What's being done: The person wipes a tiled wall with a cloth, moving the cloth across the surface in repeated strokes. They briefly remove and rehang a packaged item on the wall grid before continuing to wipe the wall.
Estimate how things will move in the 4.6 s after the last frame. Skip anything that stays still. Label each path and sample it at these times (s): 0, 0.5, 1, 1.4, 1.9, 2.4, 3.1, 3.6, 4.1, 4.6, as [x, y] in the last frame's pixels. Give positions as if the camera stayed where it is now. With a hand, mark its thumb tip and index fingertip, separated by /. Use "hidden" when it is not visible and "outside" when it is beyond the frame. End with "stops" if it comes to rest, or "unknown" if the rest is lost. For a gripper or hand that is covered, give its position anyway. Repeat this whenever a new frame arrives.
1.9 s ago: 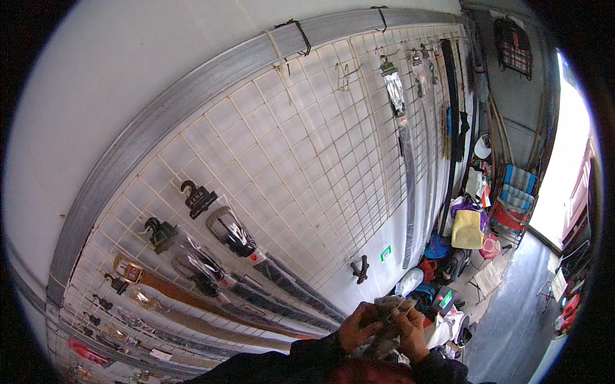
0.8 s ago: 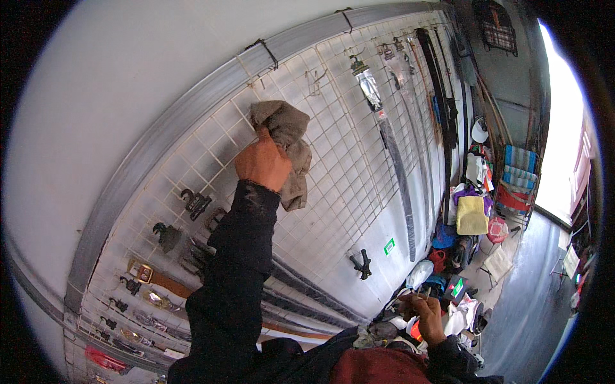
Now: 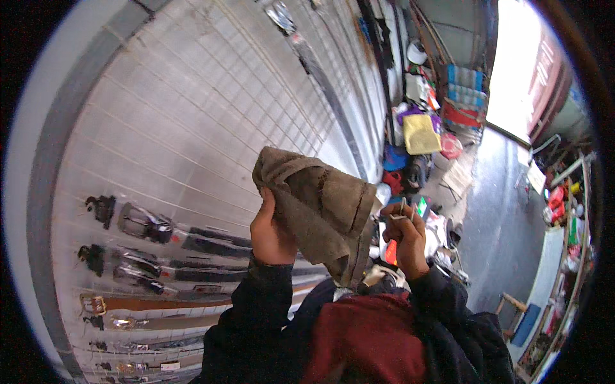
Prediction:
brown cloth: [315, 206] [336, 225] [364, 234] [343, 253] [352, 244] [348, 257] [351, 250] [343, 239] [355, 240] [364, 243]
white wire hook: [399, 215] [383, 243] [394, 233] [377, 239] [371, 257] [351, 274] [321, 297] [336, 299] [411, 242] [373, 250]
left hand: [260, 187]/[284, 171] [300, 212]/[324, 203] [330, 239]/[334, 237] [337, 245]/[343, 232] [334, 250]/[347, 240] [295, 234]/[311, 227] [351, 256]/[362, 244] [327, 229]/[342, 222] [321, 234]/[323, 232] [358, 269]/[362, 261]
right hand: [396, 218]/[383, 212] [375, 232]/[371, 234] [385, 219]/[380, 218] [367, 230]/[351, 229] [357, 256]/[357, 250] [400, 223]/[384, 229] [329, 290]/[321, 278] [337, 296]/[330, 283] [404, 228]/[401, 231] [358, 255]/[354, 248]

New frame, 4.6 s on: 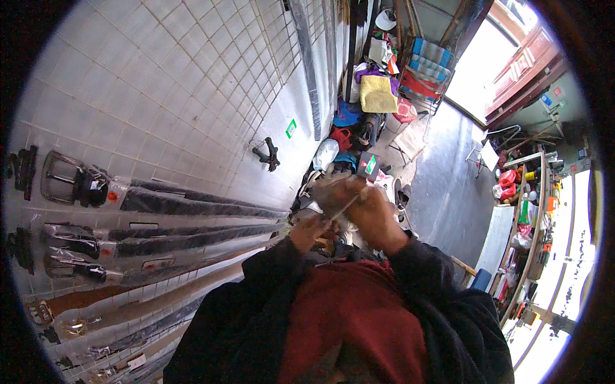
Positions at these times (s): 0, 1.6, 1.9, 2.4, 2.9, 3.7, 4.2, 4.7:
brown cloth: [334, 195] [327, 207] [293, 216] [300, 195] [281, 206] [155, 7] [142, 14] outside
white wire hook: [352, 202] [303, 261] [314, 280] [347, 260] [350, 216] [360, 203] [373, 200] [374, 204]
left hand: [325, 224]/[327, 215] [311, 225]/[316, 222] [308, 198]/[320, 194] [293, 213]/[301, 206] [297, 221]/[299, 213] [216, 3]/outside [192, 23]/[173, 23] outside
right hand: [335, 207]/[330, 199] [318, 258]/[291, 244] [320, 276]/[284, 262] [335, 244]/[318, 240] [347, 198]/[327, 204] [355, 188]/[335, 201] [370, 189]/[352, 199] [378, 193]/[362, 202]

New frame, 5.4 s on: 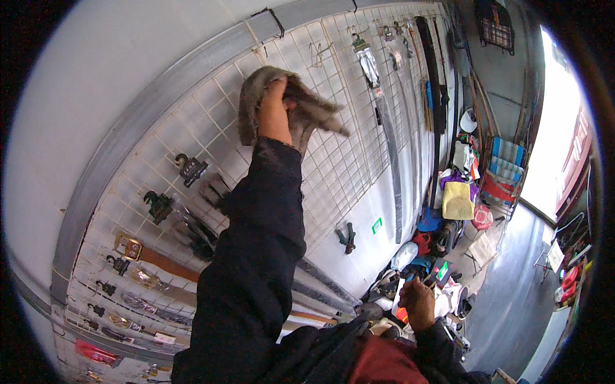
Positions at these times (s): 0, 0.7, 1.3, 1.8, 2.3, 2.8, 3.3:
brown cloth: [291, 104] [313, 105] [296, 144] [307, 150] [287, 121] [300, 154] [297, 146]
white wire hook: [415, 286] [417, 289] [413, 285] [426, 283] [411, 280] [421, 277] [432, 281]
left hand: [285, 82]/[291, 81] [319, 103]/[317, 93] [314, 133]/[312, 127] [315, 138]/[311, 130] [298, 110]/[294, 102] [312, 131]/[306, 120] [324, 145]/[317, 123]
right hand: [420, 277]/[408, 286] [424, 279]/[415, 287] [419, 276]/[410, 285] [430, 276]/[420, 284] [413, 273]/[404, 283] [428, 268]/[416, 278] [439, 273]/[429, 281]

